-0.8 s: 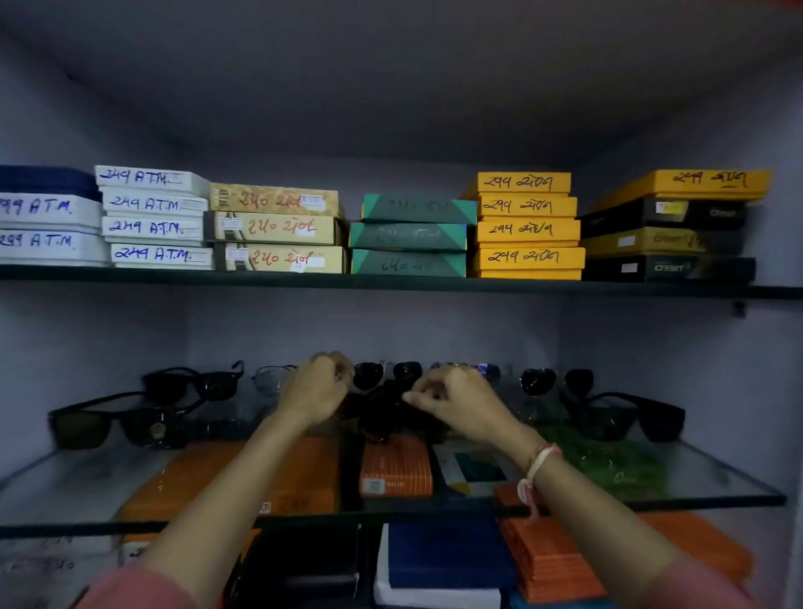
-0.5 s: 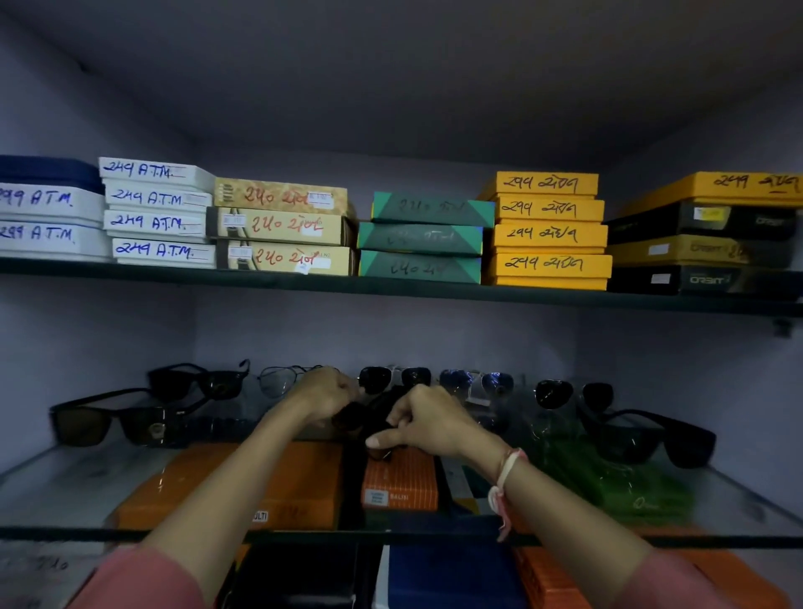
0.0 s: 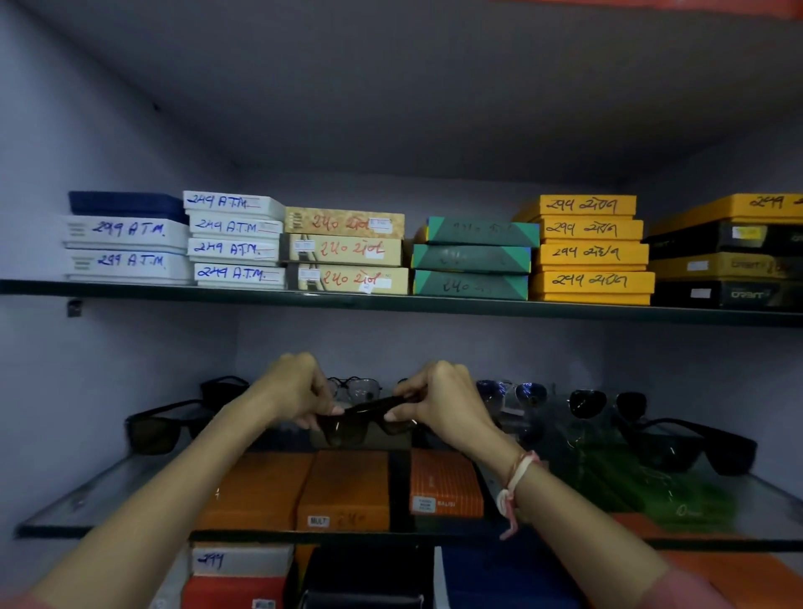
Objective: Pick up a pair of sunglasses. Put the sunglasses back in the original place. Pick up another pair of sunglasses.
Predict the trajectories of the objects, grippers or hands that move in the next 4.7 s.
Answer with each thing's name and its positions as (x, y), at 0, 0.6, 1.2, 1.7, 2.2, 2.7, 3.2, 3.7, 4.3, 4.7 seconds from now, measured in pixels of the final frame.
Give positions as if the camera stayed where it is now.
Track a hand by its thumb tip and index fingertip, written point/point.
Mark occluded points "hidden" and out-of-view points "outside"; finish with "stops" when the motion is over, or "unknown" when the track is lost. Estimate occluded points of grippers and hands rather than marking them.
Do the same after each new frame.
brown-tinted sunglasses: (366, 423) (313, 433) (328, 434) stops
dark-lensed sunglasses: hidden (456, 425) (435, 424) (439, 412) (434, 411) (427, 412) (424, 421) (432, 434) stops
black thick-framed sunglasses: hidden hidden hidden (482, 429) (482, 429) (482, 429) (482, 429) (482, 429) (492, 413) (507, 379)
left hand: (342, 412)/(332, 410) (283, 408)/(262, 413) (310, 384)/(278, 371) (408, 365)/(397, 368) (413, 407)/(398, 406) (399, 398)/(386, 406) (380, 389)/(372, 390) (393, 403)/(382, 406) (409, 369)/(381, 392) (431, 354)/(422, 358)
right hand: (383, 412)/(391, 391) (363, 405)/(375, 409) (404, 396)/(429, 404) (452, 420)/(458, 402) (455, 406)/(457, 392) (468, 382)/(479, 378) (471, 415)/(477, 417) (480, 409)/(498, 409) (488, 412)/(509, 411) (525, 384)/(539, 382)

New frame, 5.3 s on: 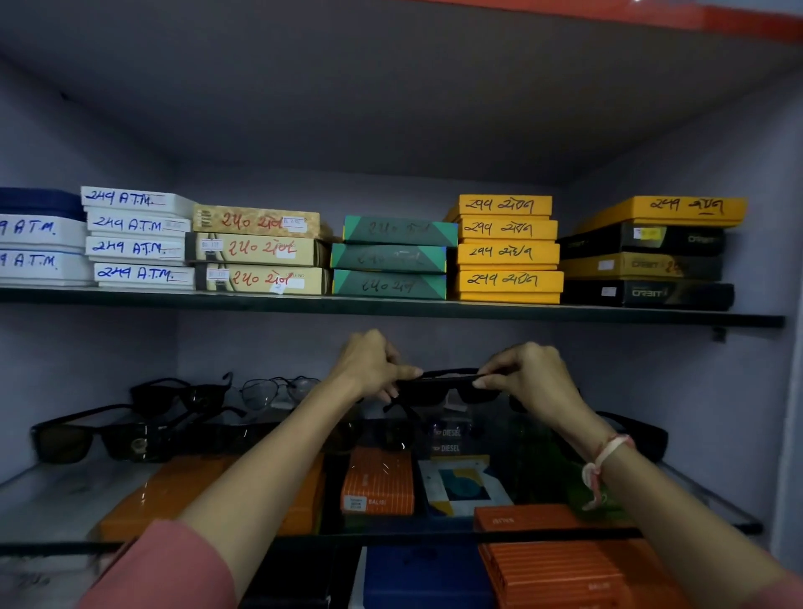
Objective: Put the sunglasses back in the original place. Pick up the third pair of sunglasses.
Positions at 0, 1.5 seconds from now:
black thick-framed sunglasses: (447, 388) (480, 426)
left hand: (422, 372)/(401, 376) (442, 380)/(423, 394)
right hand: (471, 384)/(479, 375) (514, 389)/(527, 397)

